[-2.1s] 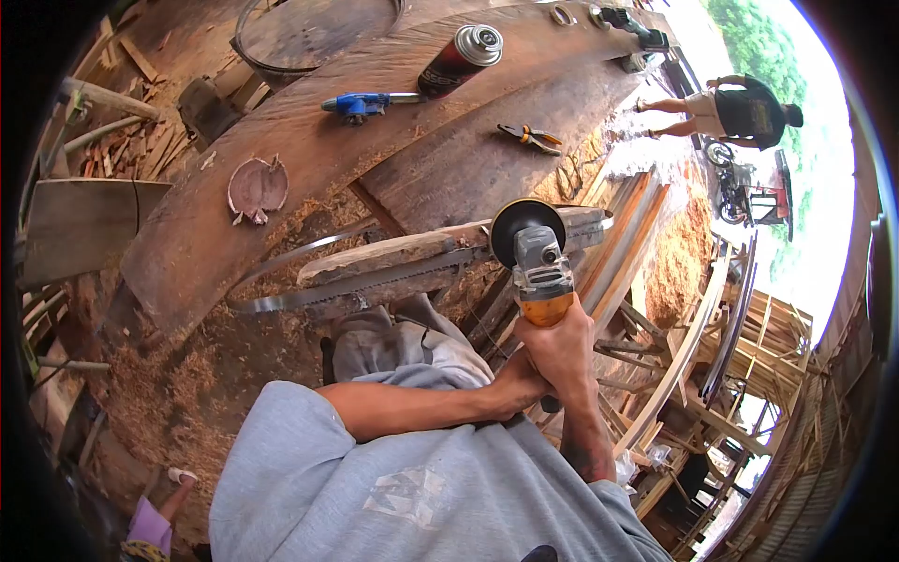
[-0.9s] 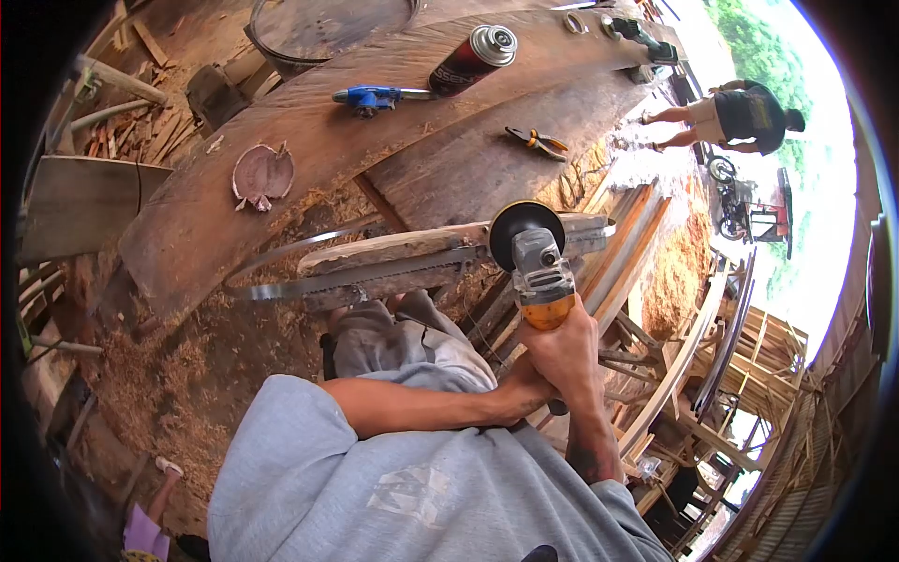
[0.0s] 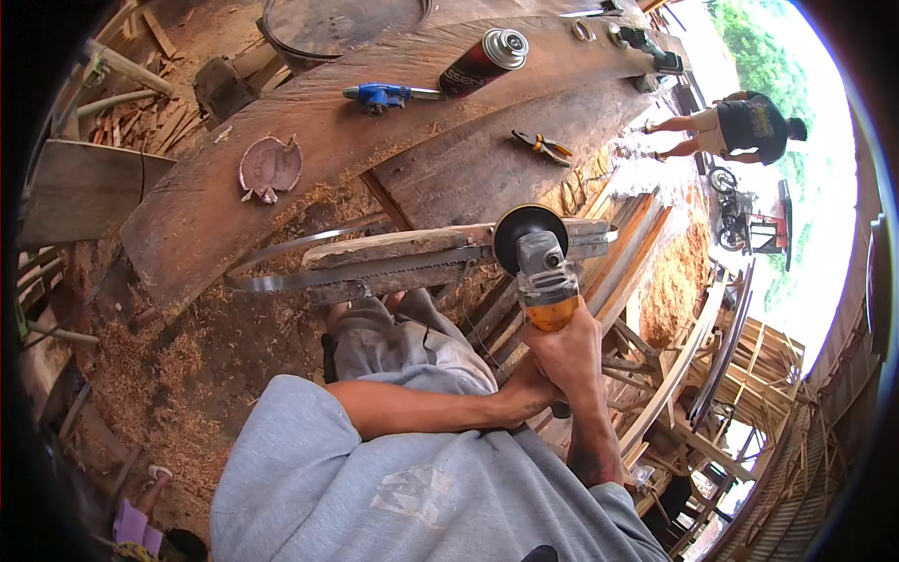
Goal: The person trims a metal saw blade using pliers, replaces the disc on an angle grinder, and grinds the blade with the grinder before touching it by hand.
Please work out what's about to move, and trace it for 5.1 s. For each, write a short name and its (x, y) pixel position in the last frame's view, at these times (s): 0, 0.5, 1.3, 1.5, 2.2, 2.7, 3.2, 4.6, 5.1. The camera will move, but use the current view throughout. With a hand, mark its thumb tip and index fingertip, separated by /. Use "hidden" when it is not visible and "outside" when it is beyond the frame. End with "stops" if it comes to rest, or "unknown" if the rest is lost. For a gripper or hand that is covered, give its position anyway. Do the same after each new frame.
orange angle grinder with sanding disc: (546, 289) (541, 288) (560, 286) (552, 286) (549, 286) (585, 291) (566, 289) (558, 290) (570, 293)
left hand: (578, 392)/(575, 366) (578, 385)/(572, 367) (593, 388)/(590, 361) (588, 388)/(586, 359) (584, 391)/(580, 365) (600, 397)/(601, 376) (595, 387)/(592, 369) stops
right hand: (529, 324)/(552, 302) (526, 324)/(549, 303) (544, 322)/(563, 301) (538, 320)/(560, 302) (532, 322)/(554, 300) (561, 328)/(583, 306) (551, 322)/(571, 302) (542, 324)/(564, 302) (555, 326)/(572, 305)

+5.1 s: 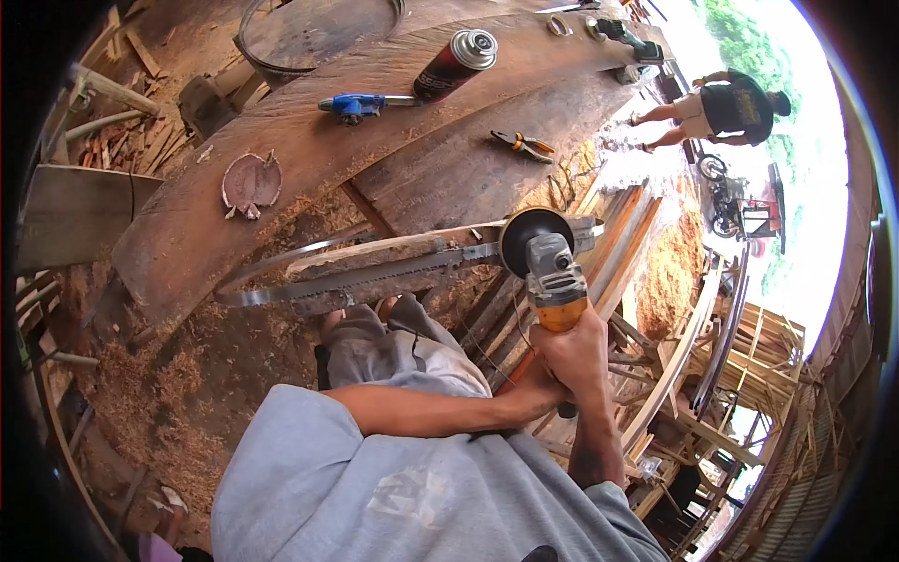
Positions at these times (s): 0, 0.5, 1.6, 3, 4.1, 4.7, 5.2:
orange angle grinder with sanding disc: (555, 291) (537, 288) (602, 305) (620, 385) (626, 384) (662, 310) (680, 188)
left hand: (586, 389)/(581, 362) (577, 385)/(573, 359) (599, 412)/(600, 392) (546, 297)/(538, 272) (484, 226)/(473, 187) (488, 251)/(474, 206) (676, 238)/(656, 205)
right hand: (541, 325)/(558, 302) (525, 323)/(545, 301) (576, 336)/(591, 324) (630, 376)/(621, 370) (636, 376)/(628, 369) (668, 302)/(660, 294) (683, 184)/(667, 173)

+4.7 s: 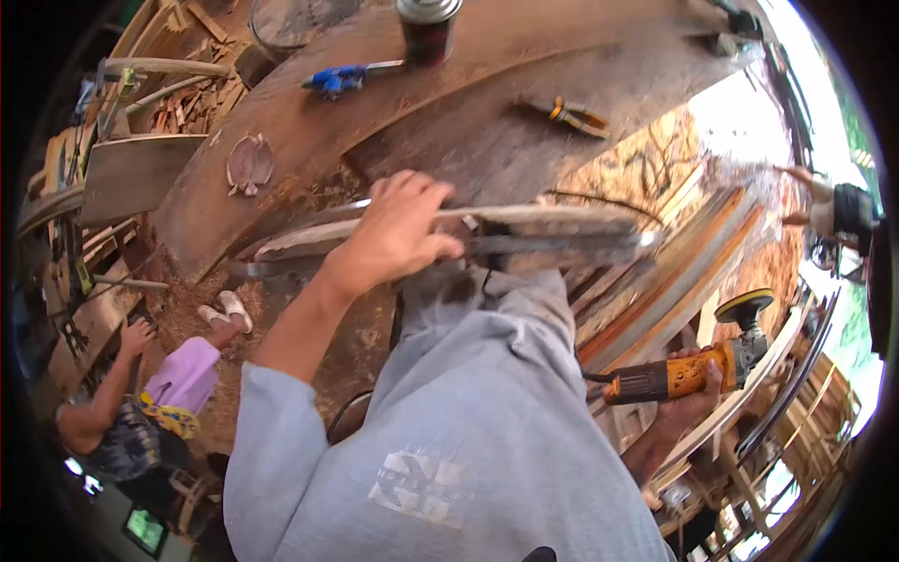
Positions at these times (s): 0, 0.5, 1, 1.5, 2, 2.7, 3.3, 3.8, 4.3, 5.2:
orange angle grinder with sanding disc: (697, 372) (765, 203) (706, 116) (665, 82) (672, 77) (645, 61) (656, 64) stops
left hand: (451, 251)/(446, 193) (736, 284)/(718, 223) (728, 203)/(685, 178) (724, 273)/(683, 236) (727, 283)/(688, 245) (716, 314)/(674, 274) (447, 290)/(436, 254) (402, 248)/(415, 190) (418, 262)/(431, 208) (416, 269)/(435, 210)
right hand: (710, 362)/(704, 346) (774, 199)/(754, 177) (704, 131)/(693, 127) (683, 103)/(660, 88) (681, 92)/(661, 74) (655, 78)/(649, 51) (708, 138)/(723, 110) (693, 261)/(721, 236) (711, 183)/(722, 150) (714, 146)/(710, 108)

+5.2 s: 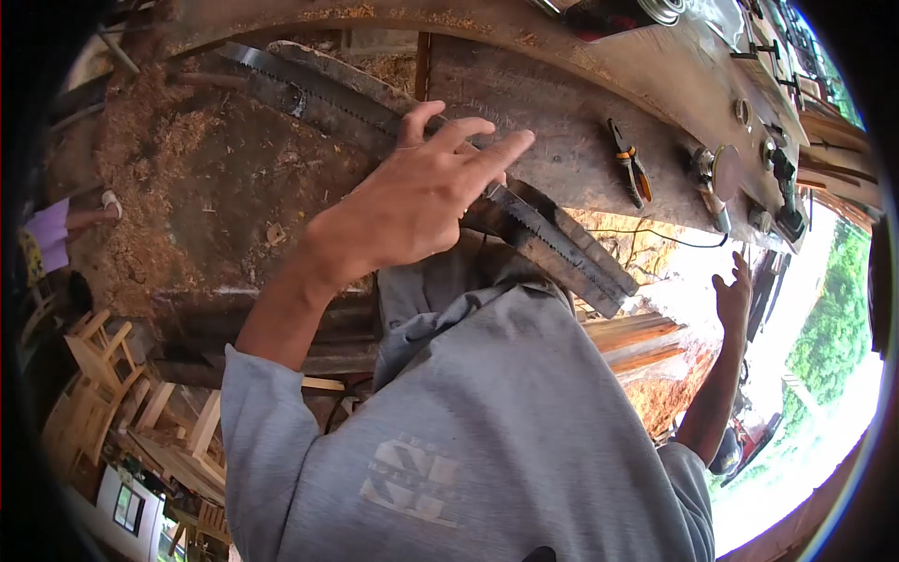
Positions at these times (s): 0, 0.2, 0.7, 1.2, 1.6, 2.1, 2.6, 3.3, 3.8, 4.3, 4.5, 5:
orange angle grinder with sanding disc: (714, 190) (714, 190) (712, 188) (708, 183) (708, 183) (711, 184) (695, 222) (755, 288) (689, 207) (644, 164) (632, 148) (651, 166)
left hand: (448, 179)/(529, 138) (459, 176)/(537, 123) (471, 208)/(520, 148) (476, 188)/(537, 132) (469, 173)/(534, 126) (499, 187)/(565, 152) (621, 330)/(634, 287) (701, 399)/(708, 369) (710, 322)/(685, 279) (722, 243)/(704, 224) (712, 213)/(699, 206) (730, 252)/(710, 225)
right hand: (718, 279)/(735, 252) (725, 271)/(742, 244) (709, 225)/(722, 193) (698, 202)/(699, 182) (695, 203)/(697, 181) (699, 202)/(700, 184) (684, 241)/(688, 217) (786, 276)/(732, 231) (682, 222)/(660, 198) (648, 195)/(632, 177) (640, 183)/(626, 168) (655, 194)/(620, 152)

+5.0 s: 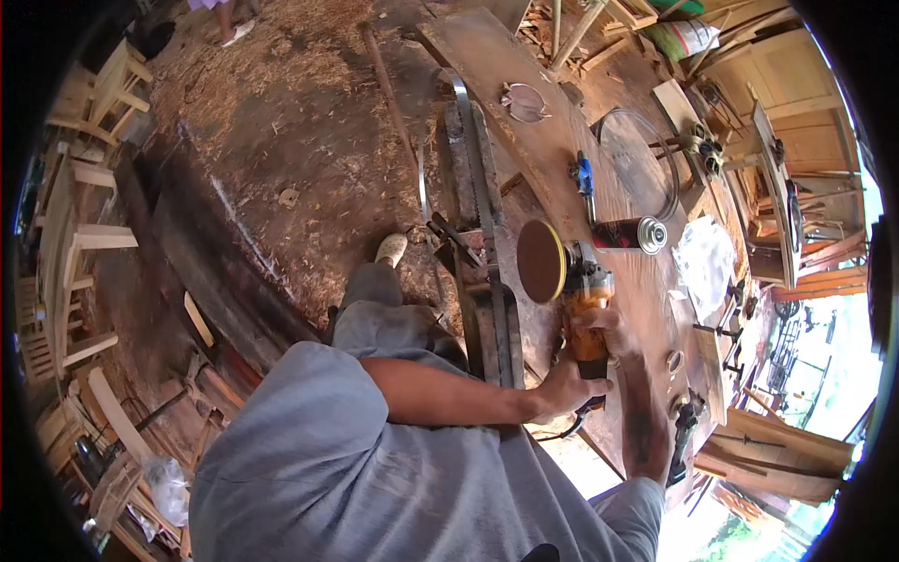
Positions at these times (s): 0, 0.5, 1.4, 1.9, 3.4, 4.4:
orange angle grinder with sanding disc: (586, 308) (574, 310) (572, 306) (570, 307) (573, 304) (621, 353)
left hand: (612, 386)/(604, 369) (602, 388)/(595, 369) (600, 383)/(595, 377) (600, 385)/(592, 375) (601, 384)/(595, 374) (608, 426)/(599, 396)
right hand: (580, 320)/(573, 293) (567, 323)/(560, 301) (559, 322)/(556, 302) (558, 322)/(555, 302) (563, 321)/(559, 304) (616, 370)/(611, 346)

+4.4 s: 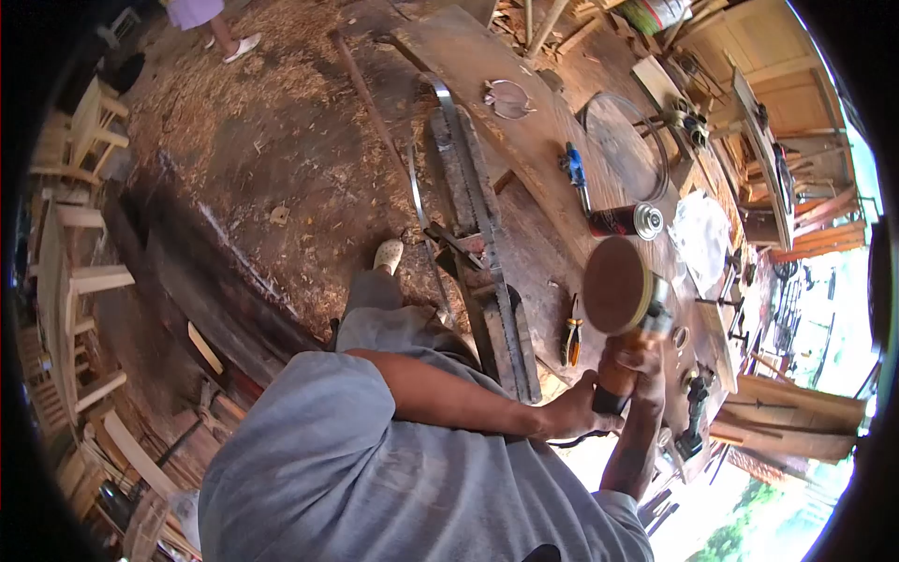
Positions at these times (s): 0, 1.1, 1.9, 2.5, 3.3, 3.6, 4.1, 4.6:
orange angle grinder with sanding disc: (628, 341) (632, 434) (649, 319) (648, 315) (652, 304) (652, 306) stops
left hand: (622, 413)/(611, 385) (587, 474)/(578, 432) (566, 438)/(571, 412) (529, 404)/(539, 378) (507, 305)/(532, 286) (509, 261)/(531, 254) (523, 254)/(539, 249) (537, 271)/(550, 267)
right hand: (625, 359)/(618, 335) (637, 445)/(632, 420) (644, 323)/(637, 319) (640, 322)/(641, 328) (620, 323)/(645, 331) (612, 331)/(640, 339) (593, 367)/(626, 385) (550, 413)/(543, 412)

